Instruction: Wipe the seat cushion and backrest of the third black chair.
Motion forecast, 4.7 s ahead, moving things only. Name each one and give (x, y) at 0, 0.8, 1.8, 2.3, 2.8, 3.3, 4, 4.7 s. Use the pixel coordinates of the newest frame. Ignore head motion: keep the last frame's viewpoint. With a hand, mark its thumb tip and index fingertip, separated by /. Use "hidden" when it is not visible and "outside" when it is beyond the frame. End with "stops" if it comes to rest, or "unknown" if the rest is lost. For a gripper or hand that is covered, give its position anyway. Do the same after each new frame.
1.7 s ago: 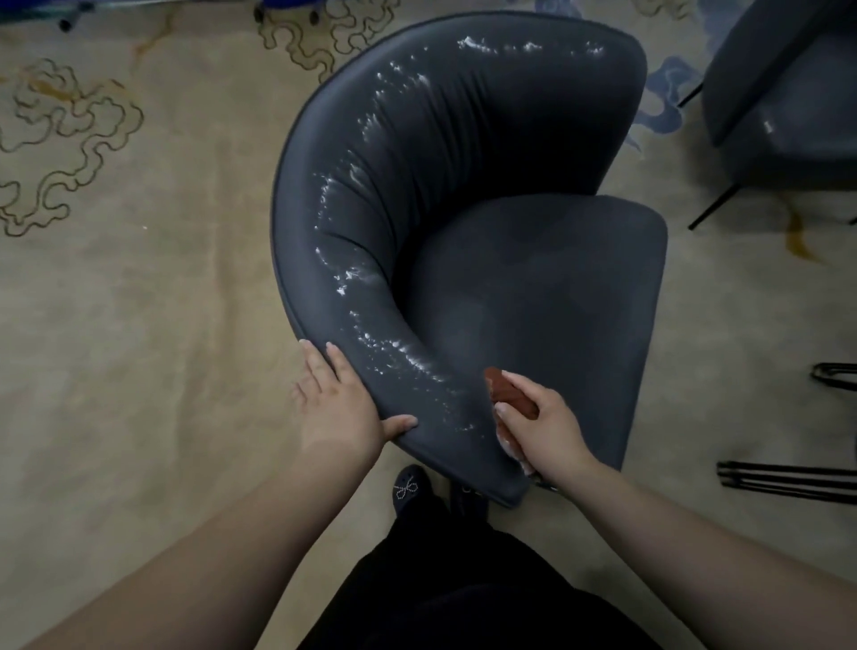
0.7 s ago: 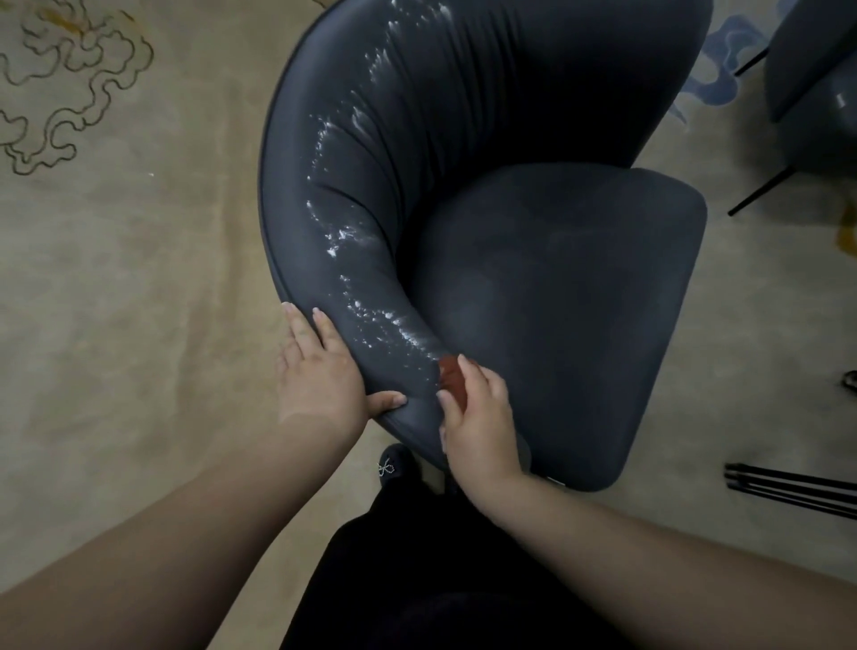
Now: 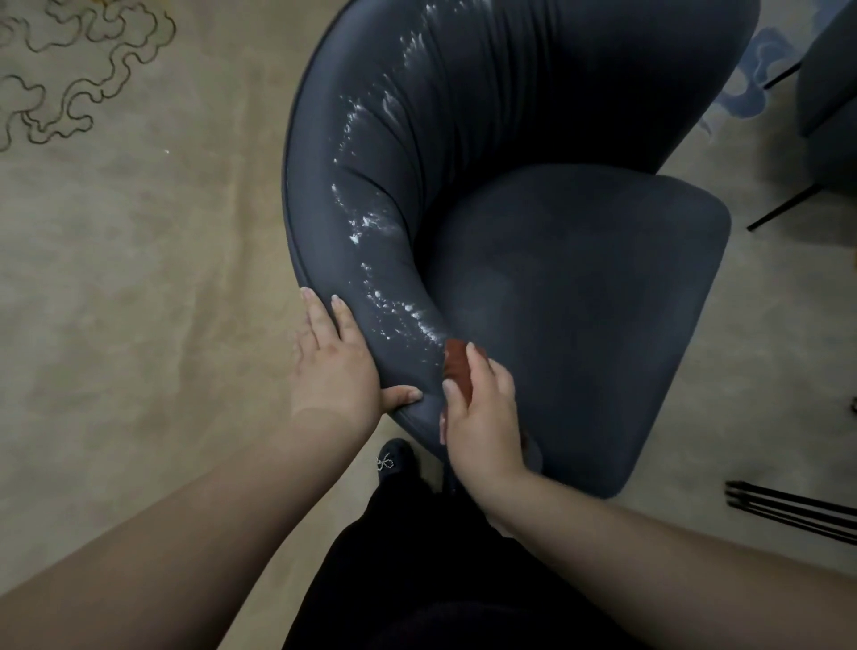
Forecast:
reddish-brown rag: (457, 373) (441, 365) (392, 306) (385, 293) (409, 340) (402, 326) (369, 241) (363, 240)
left hand: (423, 389)/(332, 289) (423, 387)/(330, 289) (422, 387)/(328, 290) (420, 387)/(324, 290) (412, 390)/(327, 292) (334, 287)/(280, 207) (333, 250)/(299, 128) (335, 250)/(303, 131)
right hand: (443, 379)/(465, 342) (438, 382)/(429, 337) (397, 328)/(378, 283) (386, 317)/(360, 287) (413, 363)/(383, 321) (398, 349)/(387, 292) (356, 260)/(364, 210) (350, 260)/(353, 212)

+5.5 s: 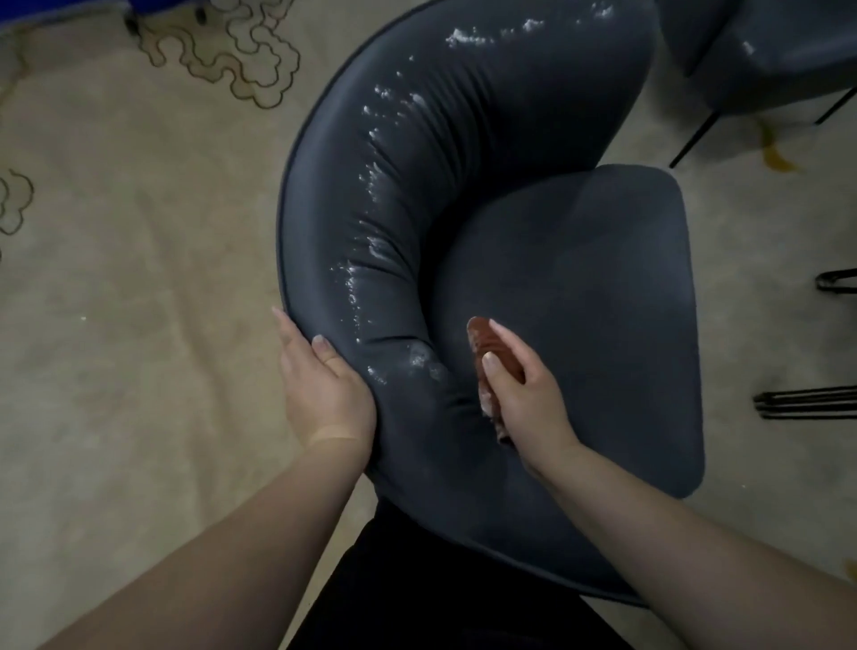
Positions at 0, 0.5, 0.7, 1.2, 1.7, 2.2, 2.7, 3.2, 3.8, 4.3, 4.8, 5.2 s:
reddish-brown rag: (491, 365) (447, 356) (433, 333) (425, 346) (442, 401) (429, 407) (394, 371) (430, 420) (432, 434) (385, 346) (345, 264) (353, 246)
right hand: (488, 355)/(491, 314) (437, 361)/(430, 331) (423, 328)/(421, 300) (419, 354)/(411, 314) (434, 424)/(418, 377) (419, 432)/(400, 385) (386, 390)/(361, 361) (426, 443)/(396, 416) (424, 454)/(401, 426) (374, 363)/(354, 332) (339, 285)/(317, 256) (346, 263)/(329, 223)

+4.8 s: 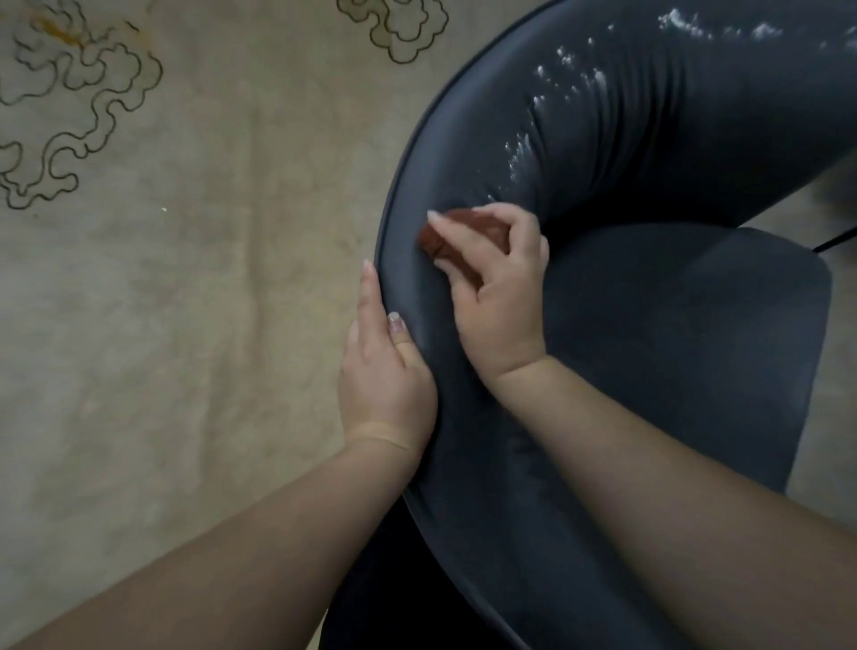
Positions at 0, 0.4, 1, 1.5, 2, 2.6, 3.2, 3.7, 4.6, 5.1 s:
reddish-brown rag: (462, 240) (477, 222) (492, 271) (506, 308) (528, 253) (498, 284) (501, 252) (509, 201) (510, 162) (553, 131)
left hand: (390, 316)/(365, 260) (389, 318)/(364, 261) (393, 311)/(365, 256) (426, 186)/(401, 137) (467, 113)/(463, 65) (466, 121)/(461, 75) stops
right hand: (446, 261)/(435, 220) (461, 239)/(461, 187) (472, 289)/(479, 238) (484, 323)/(507, 261) (528, 238)/(542, 213) (478, 282)/(490, 245) (486, 246)/(499, 222) (503, 188)/(517, 167) (502, 155)/(517, 138) (545, 130)/(563, 113)

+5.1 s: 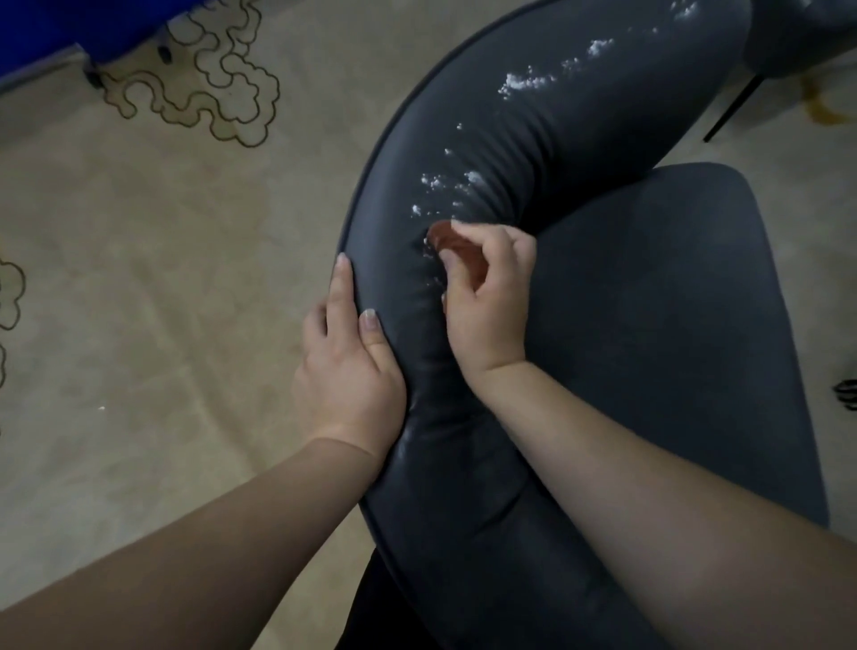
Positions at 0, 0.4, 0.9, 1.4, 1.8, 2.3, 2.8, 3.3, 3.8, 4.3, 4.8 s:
reddish-brown rag: (455, 253) (463, 228) (447, 241) (451, 312) (470, 302) (452, 310) (516, 203) (474, 184) (465, 212) (438, 194) (424, 186)
left hand: (368, 312)/(339, 254) (369, 311)/(340, 254) (368, 312)/(339, 254) (368, 314)/(338, 259) (367, 313)/(338, 256) (368, 306)/(341, 251) (414, 101)/(416, 72) (423, 89)/(436, 48) (420, 100)/(435, 56) stops
right hand: (447, 257)/(456, 232) (452, 225)/(456, 204) (432, 243)/(435, 225) (440, 323)/(440, 300) (460, 307)/(463, 281) (438, 318)/(440, 283) (517, 189)/(535, 158) (469, 181)/(488, 145) (430, 221)/(495, 167) (414, 171)/(452, 164) (398, 166)/(426, 160)

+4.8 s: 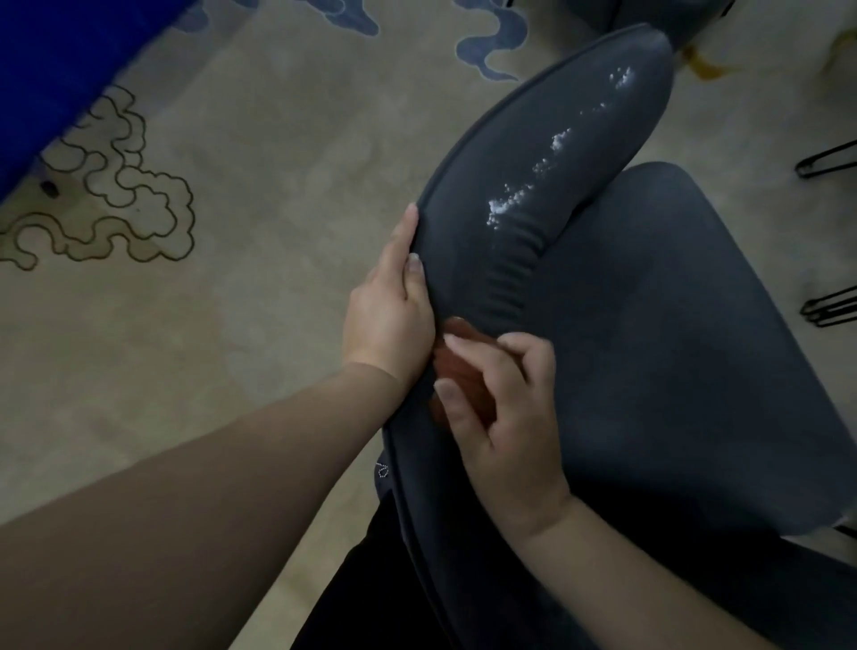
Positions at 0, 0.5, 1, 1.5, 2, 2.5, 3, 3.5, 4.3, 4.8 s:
reddish-brown rag: (465, 374) (465, 311) (483, 280) (509, 255) (514, 204) (520, 170) (553, 146) (590, 119) (663, 96) (653, 68)
left hand: (410, 257)/(410, 208) (412, 256)/(411, 205) (412, 252)/(412, 202) (449, 174)/(449, 136) (502, 100)/(508, 82) (500, 105)/(508, 85) (500, 101)/(508, 85) (501, 104)/(509, 79) (592, 43)/(597, 42) (600, 36)/(606, 33)
right hand: (436, 371)/(449, 334) (441, 293)/(456, 272) (465, 263)/(481, 245) (483, 245)/(521, 217) (510, 183)/(527, 175) (503, 151)/(523, 142) (555, 124)/(563, 116) (591, 101)/(599, 92) (678, 70)/(688, 68) (663, 51)/(667, 43)

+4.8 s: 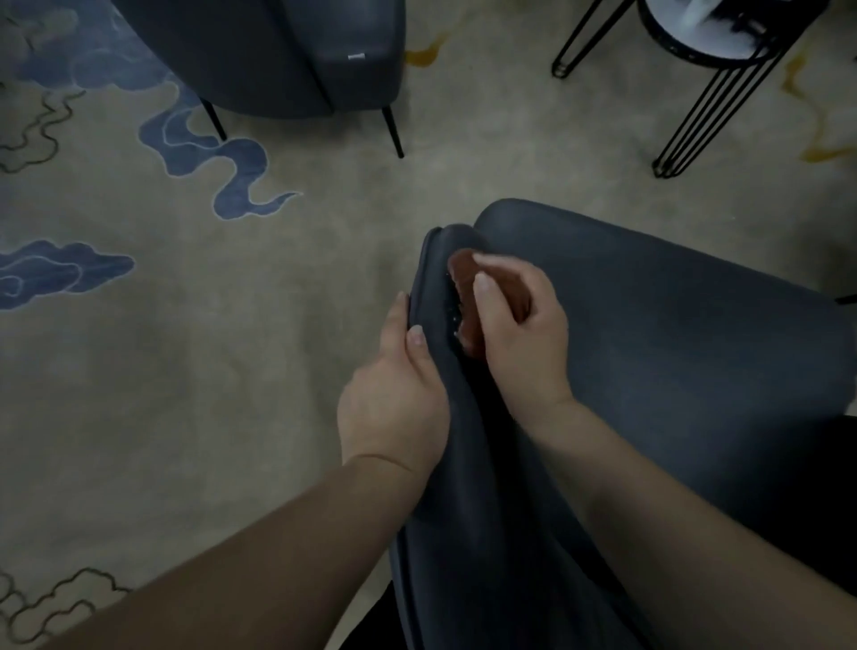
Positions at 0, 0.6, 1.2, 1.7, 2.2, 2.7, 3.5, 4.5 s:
reddish-brown rag: (483, 295) (469, 277) (505, 318) (514, 349) (511, 348) (541, 538) outside (220, 549)
left hand: (415, 326)/(403, 285) (414, 325)/(403, 283) (411, 329)/(401, 291) (407, 328)/(403, 292) (403, 325)/(400, 292) (416, 343)/(392, 308) outside (22, 502)/(76, 383)
right hand: (479, 276)/(472, 260) (457, 255)/(456, 232) (499, 295)/(494, 280) (508, 328)/(503, 311) (507, 330)/(504, 311) (526, 513)/(521, 502) outside (192, 499)/(212, 463)

